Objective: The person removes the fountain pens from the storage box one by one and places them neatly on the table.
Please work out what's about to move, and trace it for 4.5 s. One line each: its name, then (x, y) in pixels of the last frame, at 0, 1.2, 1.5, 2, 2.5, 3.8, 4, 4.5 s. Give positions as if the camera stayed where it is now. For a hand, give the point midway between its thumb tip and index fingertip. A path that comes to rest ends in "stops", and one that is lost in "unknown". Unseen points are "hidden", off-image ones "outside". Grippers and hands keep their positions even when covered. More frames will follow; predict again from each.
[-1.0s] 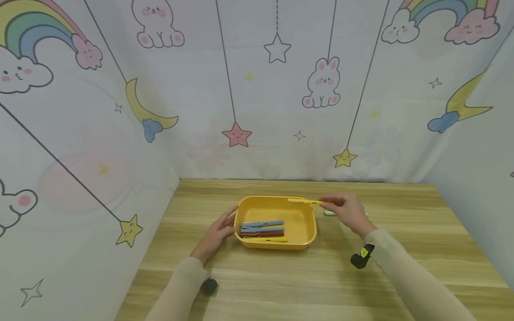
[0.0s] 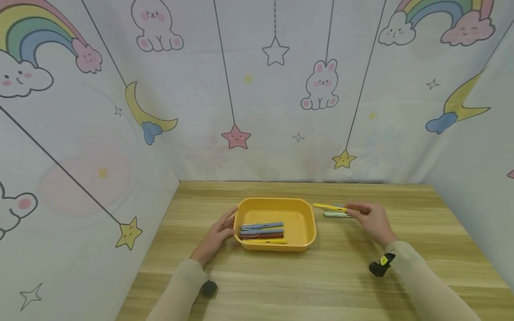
yellow fountain pen: (333, 208) (343, 221) stops
right hand: (340, 207) (348, 221) (348, 222) (349, 221) (349, 220) (307, 203) (297, 203) (281, 205)

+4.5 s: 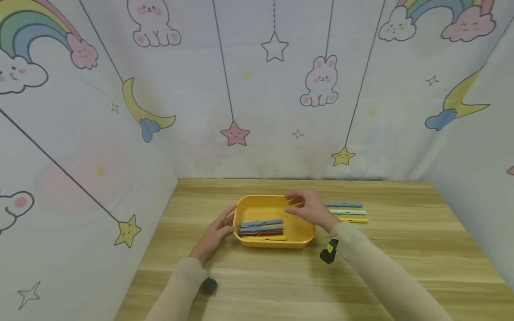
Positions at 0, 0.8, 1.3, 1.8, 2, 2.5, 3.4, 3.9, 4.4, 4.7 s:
blue fountain pen: (262, 223) (262, 223) (262, 223) (262, 223) (262, 223) (262, 223) (264, 221) (265, 215) (266, 208) (269, 207)
right hand: (280, 202) (269, 206) (267, 211) (265, 218) (265, 219) (265, 221) (266, 221) (267, 214) (270, 205) (273, 204)

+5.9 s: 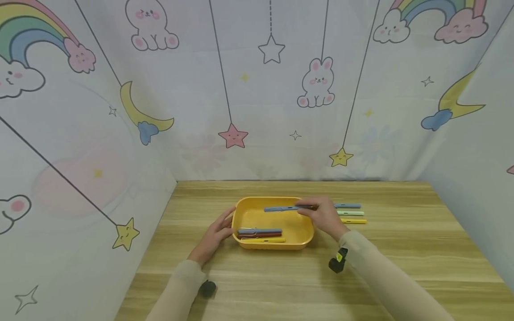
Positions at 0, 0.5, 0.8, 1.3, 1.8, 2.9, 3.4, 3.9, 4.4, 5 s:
blue fountain pen: (285, 209) (299, 208) (310, 209) (330, 211) (344, 217) (347, 230) stops
right hand: (291, 206) (305, 205) (317, 206) (334, 209) (348, 216) (350, 227) stops

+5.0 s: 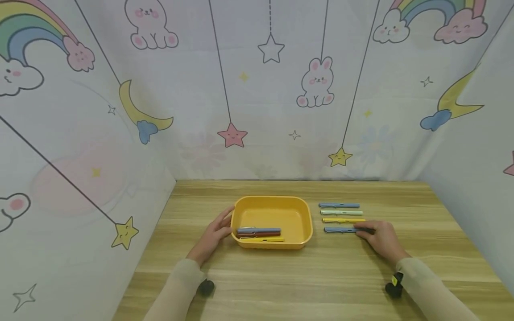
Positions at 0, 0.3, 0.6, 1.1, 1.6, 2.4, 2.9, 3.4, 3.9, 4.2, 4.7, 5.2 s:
right hand: (348, 228) (348, 228) (348, 228) (349, 227) (350, 219) (330, 206) (306, 202) (286, 204) (275, 209) (270, 211) (267, 218) (266, 226)

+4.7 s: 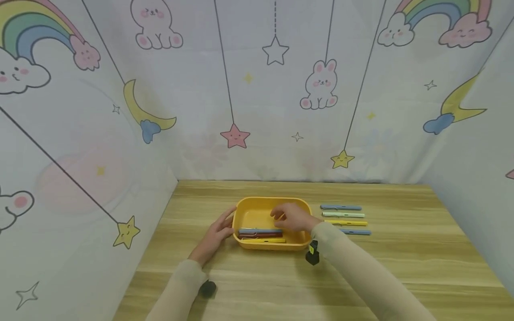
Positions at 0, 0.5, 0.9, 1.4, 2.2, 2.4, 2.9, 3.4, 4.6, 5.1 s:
blue fountain pen: (261, 231) (261, 231) (261, 231) (261, 230) (263, 228) (263, 227) (262, 223) (265, 216) (295, 215) (307, 215)
right hand: (269, 219) (267, 227) (266, 228) (265, 231) (268, 225) (269, 224) (268, 222) (271, 214) (301, 214) (313, 213)

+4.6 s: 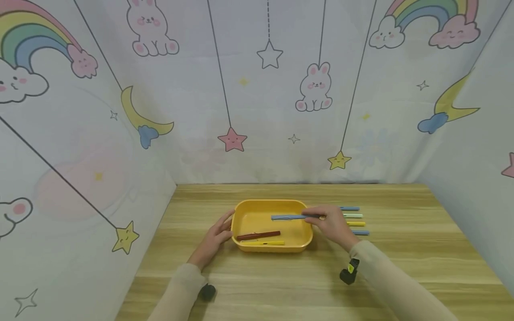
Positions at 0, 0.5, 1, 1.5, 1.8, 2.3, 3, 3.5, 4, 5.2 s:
blue fountain pen: (292, 217) (305, 216) (317, 217) (333, 220) (340, 227) (345, 235) (346, 240) stops
right hand: (298, 215) (310, 214) (323, 216) (339, 219) (346, 224) (348, 232) (349, 238) (348, 238) (349, 238) (353, 238)

